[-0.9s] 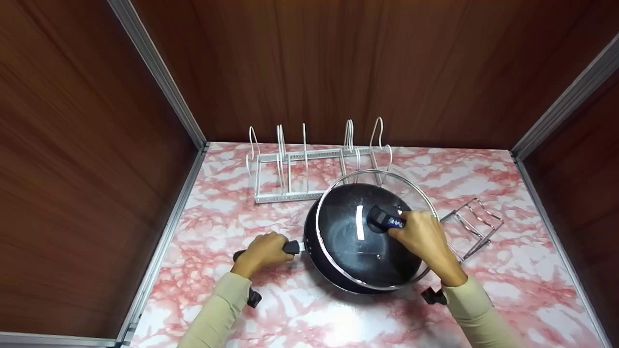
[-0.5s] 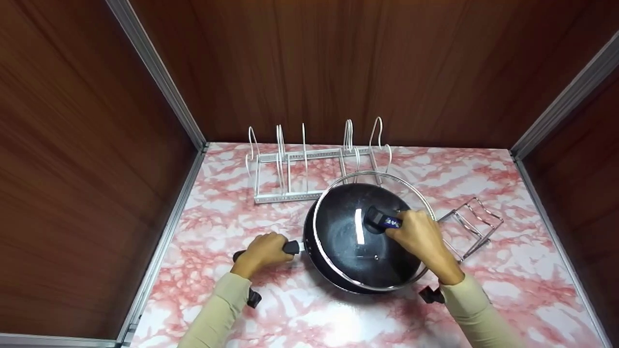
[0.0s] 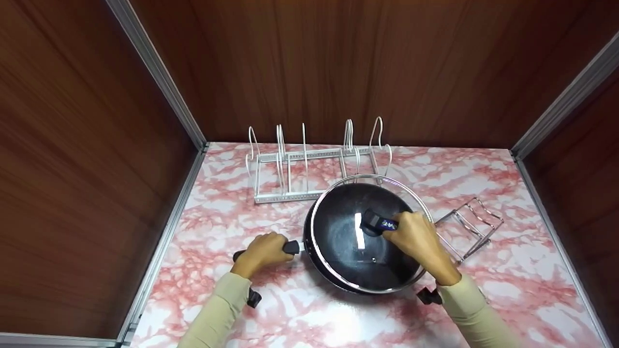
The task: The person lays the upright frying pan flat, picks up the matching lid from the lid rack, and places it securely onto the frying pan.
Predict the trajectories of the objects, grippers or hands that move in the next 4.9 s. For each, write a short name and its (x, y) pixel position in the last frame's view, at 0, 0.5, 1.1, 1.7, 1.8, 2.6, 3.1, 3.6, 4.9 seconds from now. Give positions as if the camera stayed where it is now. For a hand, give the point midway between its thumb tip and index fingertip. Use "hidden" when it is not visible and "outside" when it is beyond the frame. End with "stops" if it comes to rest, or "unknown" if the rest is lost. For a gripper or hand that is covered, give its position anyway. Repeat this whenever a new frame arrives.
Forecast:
right hand: (397, 230) (393, 231) (388, 233) (386, 233) (386, 233) (383, 232) (380, 232) (378, 233) (384, 226)

